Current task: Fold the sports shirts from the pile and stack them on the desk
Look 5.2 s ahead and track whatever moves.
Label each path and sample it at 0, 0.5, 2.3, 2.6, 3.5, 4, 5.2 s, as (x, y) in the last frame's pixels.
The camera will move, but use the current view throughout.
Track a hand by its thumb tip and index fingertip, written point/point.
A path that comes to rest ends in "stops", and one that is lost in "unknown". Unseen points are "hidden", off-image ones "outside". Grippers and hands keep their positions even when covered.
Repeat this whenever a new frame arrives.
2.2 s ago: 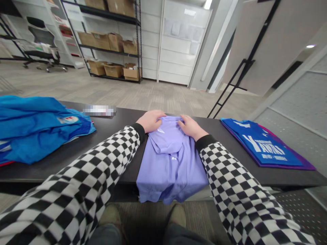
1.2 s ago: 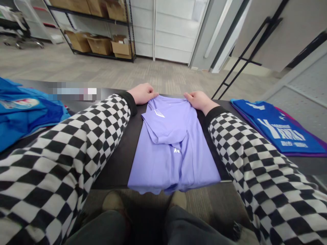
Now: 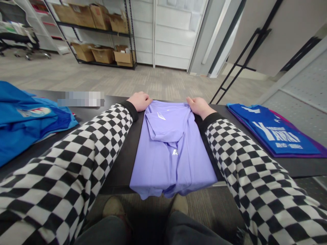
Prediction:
lavender sports shirt: (172, 146) (172, 146) (173, 169) (171, 155) (171, 166) (178, 229) outside
left hand: (151, 100)/(148, 104) (152, 96)/(151, 96) (96, 206)/(103, 198) unknown
right hand: (186, 99)/(189, 108) (188, 97)/(189, 104) (242, 191)/(231, 191) (198, 182)/(201, 181) (184, 210)/(185, 201) outside/(218, 231) unknown

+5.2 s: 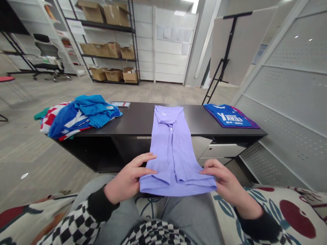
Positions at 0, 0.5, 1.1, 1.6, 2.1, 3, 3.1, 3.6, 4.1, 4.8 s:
lavender sports shirt: (173, 150) (170, 121) (171, 125) (171, 125) (170, 123) (169, 118) (170, 119) (171, 121) (167, 166) (166, 133)
left hand: (150, 176)/(156, 174) (160, 102)/(163, 102) (158, 107)/(158, 103) (155, 106)/(154, 107) (154, 103)/(153, 105) (157, 138)/(161, 128) (154, 139)/(159, 129) (155, 136)/(156, 138) (136, 156)/(139, 157) (154, 112)/(153, 114)
right hand: (205, 178)/(200, 175) (181, 103)/(182, 105) (181, 107)/(181, 105) (183, 107)/(185, 110) (183, 106)/(183, 107) (178, 138)/(175, 127) (181, 141)/(177, 129) (188, 138)/(182, 135) (198, 152)/(197, 156) (179, 115)/(180, 117)

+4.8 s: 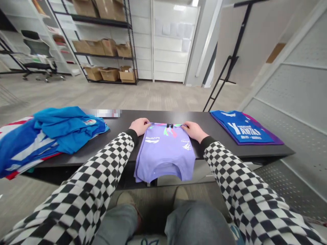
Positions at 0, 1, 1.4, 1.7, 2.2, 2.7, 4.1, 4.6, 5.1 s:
lavender sports shirt: (166, 150) (169, 138) (194, 127) (198, 131) (198, 129) (207, 142) (233, 123) stops
right hand: (182, 127)/(183, 129) (179, 118)/(184, 120) (214, 132)/(220, 137) (226, 160)/(231, 166) (235, 142)/(228, 142) (259, 159)/(249, 157) unknown

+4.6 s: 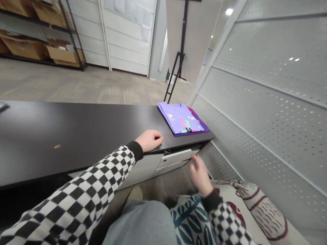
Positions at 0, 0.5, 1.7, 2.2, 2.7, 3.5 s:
left hand: (163, 140)/(161, 143) outside/(17, 176) unknown

